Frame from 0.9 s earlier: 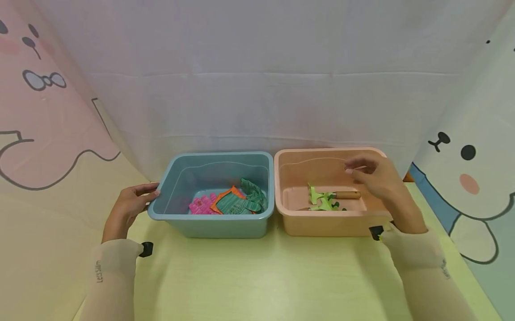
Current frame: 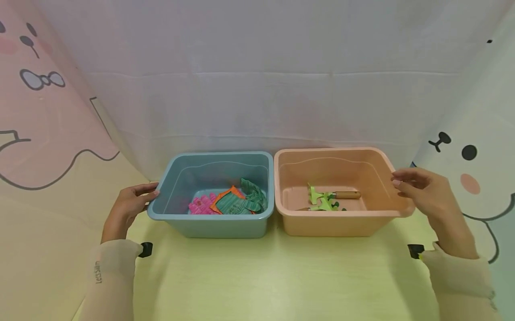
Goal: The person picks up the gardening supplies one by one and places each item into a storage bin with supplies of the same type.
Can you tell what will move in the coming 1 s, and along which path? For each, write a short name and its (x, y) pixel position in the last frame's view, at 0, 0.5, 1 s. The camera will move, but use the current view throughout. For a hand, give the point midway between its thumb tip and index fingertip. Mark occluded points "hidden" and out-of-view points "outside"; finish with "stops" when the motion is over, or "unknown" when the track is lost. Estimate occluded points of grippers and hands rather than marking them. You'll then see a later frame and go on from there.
right hand: (390, 179) (414, 183) unknown

